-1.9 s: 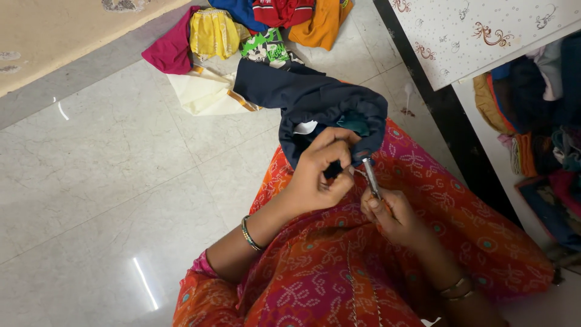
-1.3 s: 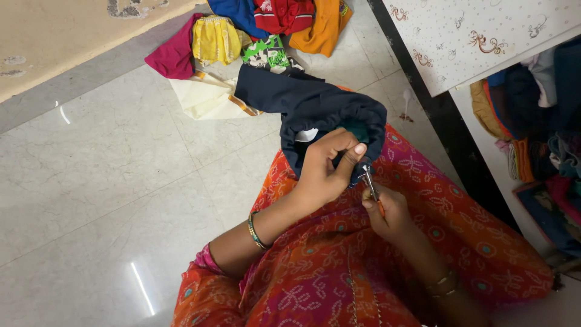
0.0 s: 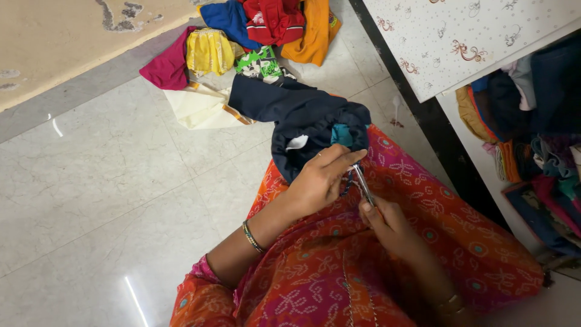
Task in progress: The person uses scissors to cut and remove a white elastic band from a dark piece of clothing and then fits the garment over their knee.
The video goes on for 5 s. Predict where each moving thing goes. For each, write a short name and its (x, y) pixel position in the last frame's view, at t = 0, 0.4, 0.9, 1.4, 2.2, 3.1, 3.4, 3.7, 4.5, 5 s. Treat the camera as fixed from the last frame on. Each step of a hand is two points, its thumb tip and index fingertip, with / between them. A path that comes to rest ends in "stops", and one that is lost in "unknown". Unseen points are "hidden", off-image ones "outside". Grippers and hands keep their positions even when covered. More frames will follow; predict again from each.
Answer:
dark navy garment: (309, 118) (313, 118) (316, 121) (311, 118) (307, 118) (303, 131) (302, 129) (298, 128) (289, 121) (288, 126)
orange-handled scissors: (365, 189) (367, 189) (368, 191) (370, 191) (371, 198) (367, 201) (364, 202) (368, 205) (352, 205) (416, 218)
white elastic band: hidden hidden hidden (363, 167) (365, 175) (357, 174) (357, 176) (353, 182) (346, 167) (343, 171)
left hand: (340, 170)/(364, 150) (351, 172)/(369, 154) (358, 173)/(372, 162) (359, 154)/(347, 163) (368, 194)/(378, 160) (351, 178)/(358, 173) (353, 179)/(361, 176) (342, 183)/(356, 183) (334, 161)/(345, 158) (333, 171)/(340, 159)
right hand: (366, 205)/(367, 220) (365, 206)/(363, 215) (363, 204)/(362, 211) (358, 193)/(363, 194) (359, 202)/(360, 206) (359, 211)/(352, 219) (358, 213)/(352, 222) (364, 216)/(367, 231) (340, 212)/(341, 222) (377, 191)/(383, 183)

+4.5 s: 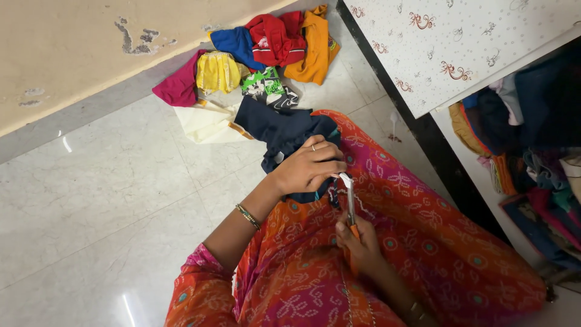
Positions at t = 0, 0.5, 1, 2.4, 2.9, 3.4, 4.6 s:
dark navy garment: (290, 136) (290, 141) (295, 145) (299, 148) (299, 143) stops
orange-handled scissors: (352, 216) (415, 233) stops
white elastic band: (346, 180) (343, 184) (353, 205) (359, 193) (368, 187) (354, 188) (365, 195)
left hand: (333, 173)/(344, 171) (333, 184)/(340, 172) (343, 201)/(350, 192) (335, 170)/(344, 158) (334, 156)/(343, 145) (340, 168)/(349, 154) (343, 160)/(350, 151)
right hand: (340, 224)/(342, 234) (376, 204)/(382, 196) (355, 207)/(354, 203) (361, 195)/(364, 185) (371, 189)/(377, 195) (357, 192)/(360, 182) (362, 195)/(370, 204)

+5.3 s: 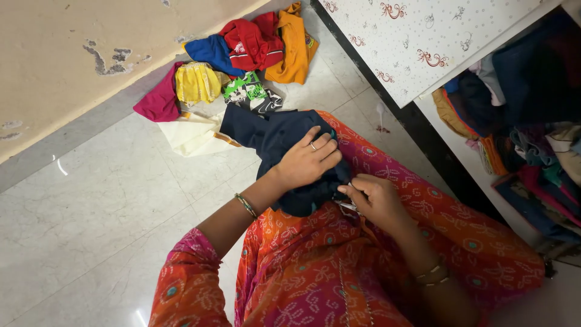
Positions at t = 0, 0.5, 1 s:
white elastic band: (350, 185) (346, 199) (341, 206)
left hand: (330, 163)/(338, 153) (319, 145)/(324, 135) (322, 154)/(330, 144)
right hand: (341, 187)/(362, 195) (350, 216)/(359, 227) (338, 191)/(352, 201)

